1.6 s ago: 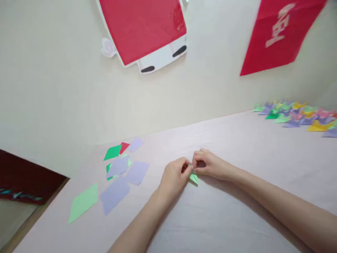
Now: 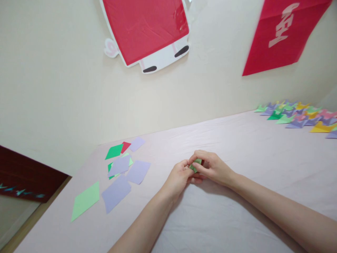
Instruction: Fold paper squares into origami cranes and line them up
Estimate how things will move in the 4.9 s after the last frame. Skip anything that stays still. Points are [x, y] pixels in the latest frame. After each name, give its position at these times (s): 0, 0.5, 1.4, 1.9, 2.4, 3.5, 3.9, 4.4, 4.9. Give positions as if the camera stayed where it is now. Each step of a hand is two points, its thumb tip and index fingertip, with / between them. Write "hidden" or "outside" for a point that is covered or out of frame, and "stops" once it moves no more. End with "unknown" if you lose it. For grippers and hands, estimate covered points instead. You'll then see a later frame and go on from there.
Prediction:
light green origami paper crane: [195, 165] [195, 165] [192, 165] [190, 168] [188, 168] [185, 169] [186, 169] [187, 168] [182, 169]
left hand: [203, 170]/[203, 164] [199, 163]/[200, 167] [191, 160]/[193, 167] [196, 187]/[192, 168] [199, 190]/[191, 169] [192, 193]/[178, 168] [209, 196]/[191, 169] [203, 195]/[189, 170] [182, 191]/[169, 172]
right hand: [194, 164]/[190, 167] [192, 162]/[190, 162] [194, 157]/[197, 164] [190, 162]/[194, 167] [193, 162]/[195, 167] [192, 162]/[184, 153] [192, 162]/[186, 152] [191, 161]/[185, 152] [192, 163]/[182, 156]

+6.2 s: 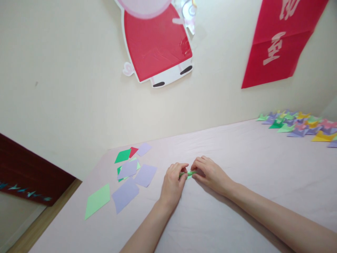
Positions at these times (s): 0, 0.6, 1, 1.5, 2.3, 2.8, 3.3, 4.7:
light green origami paper crane: [189, 174] [191, 177] [188, 167] [187, 167] [187, 171] [188, 171] [185, 170] [190, 172]
left hand: [184, 174]/[189, 167] [190, 174]/[189, 177] [183, 168]/[184, 172] [189, 170]/[188, 175] [188, 171]/[188, 174] [189, 170]/[187, 174] [188, 170]/[188, 174] [187, 169]/[187, 170]
right hand: [195, 172]/[193, 173] [192, 172]/[194, 175] [190, 166]/[192, 170] [190, 166]/[190, 166] [188, 168]/[190, 170] [188, 167]/[190, 171] [187, 169]/[189, 171] [188, 171]/[193, 177]

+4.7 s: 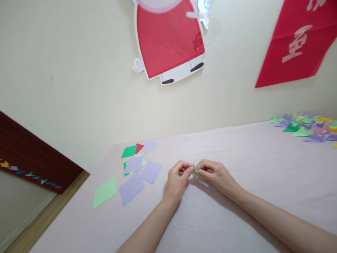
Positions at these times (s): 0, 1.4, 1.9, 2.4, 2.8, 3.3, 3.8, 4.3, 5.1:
light green origami paper crane: [196, 171] [198, 169] [198, 169] [201, 165] [203, 163] [201, 169] [200, 168] [201, 171] [202, 173]
left hand: [194, 168]/[193, 170] [194, 168]/[195, 173] [199, 171]/[199, 177] [202, 174]/[203, 183] [204, 176]/[205, 185] [203, 171]/[205, 172] [198, 170]/[197, 172] [195, 169]/[195, 168] [198, 173]/[198, 177]
right hand: [195, 171]/[199, 176] [195, 167]/[204, 174] [196, 166]/[201, 171] [199, 162]/[204, 167] [201, 159]/[206, 165] [199, 165]/[194, 164] [198, 166]/[202, 172] stops

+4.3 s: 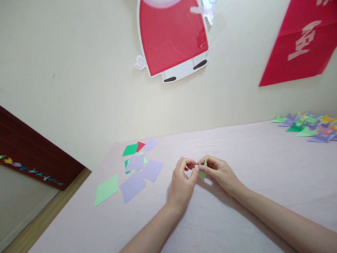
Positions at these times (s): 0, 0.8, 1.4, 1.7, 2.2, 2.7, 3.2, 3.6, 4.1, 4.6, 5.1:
light green origami paper crane: [203, 169] [204, 171] [203, 169] [203, 169] [204, 167] [205, 167] [206, 166] [205, 164] [206, 166] [206, 171] [195, 167]
left hand: [197, 168]/[197, 167] [200, 172]/[200, 176] [198, 167]/[197, 168] [196, 167]/[196, 168] [196, 166]/[197, 172] [198, 166]/[197, 172] [201, 166]/[199, 171] [198, 168]/[200, 169] [198, 168]/[199, 171] [201, 169]/[202, 173] [191, 163]/[190, 171]

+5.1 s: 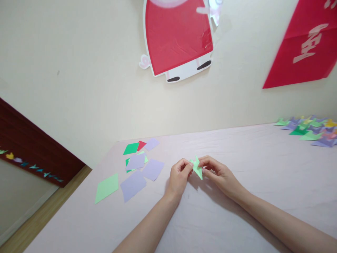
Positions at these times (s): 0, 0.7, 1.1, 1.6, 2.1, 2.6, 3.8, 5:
left hand: [193, 163]/[192, 171] [200, 167]/[197, 172] [199, 167]/[197, 168] [199, 168]/[195, 169] [200, 172]/[195, 162] [205, 175]/[202, 182] [205, 174]/[199, 179] [202, 173]/[203, 174]
right hand: [201, 168]/[199, 169] [201, 165]/[206, 161] [200, 165]/[202, 167] [200, 166]/[205, 167] [199, 168]/[200, 170] [200, 167]/[203, 175] [204, 163]/[208, 172] [202, 169]/[204, 172]

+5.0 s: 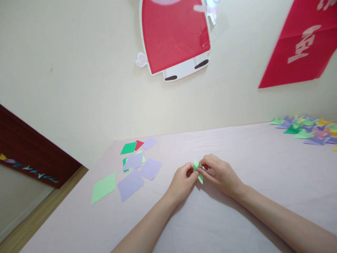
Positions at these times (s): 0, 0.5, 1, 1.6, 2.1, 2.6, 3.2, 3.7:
light green origami paper crane: [197, 169] [198, 169] outside [330, 147] outside stops
left hand: [200, 171]/[201, 173] [199, 172]/[200, 164] [197, 171]/[199, 165] [198, 170]/[198, 165] [197, 171]/[200, 166] [176, 173]/[181, 166] [154, 179]/[155, 180] [157, 176]/[156, 180]
right hand: [200, 168]/[202, 171] [201, 166]/[202, 171] outside outside outside [204, 180]/[204, 186] [207, 177]/[202, 178] [211, 173]/[205, 173]

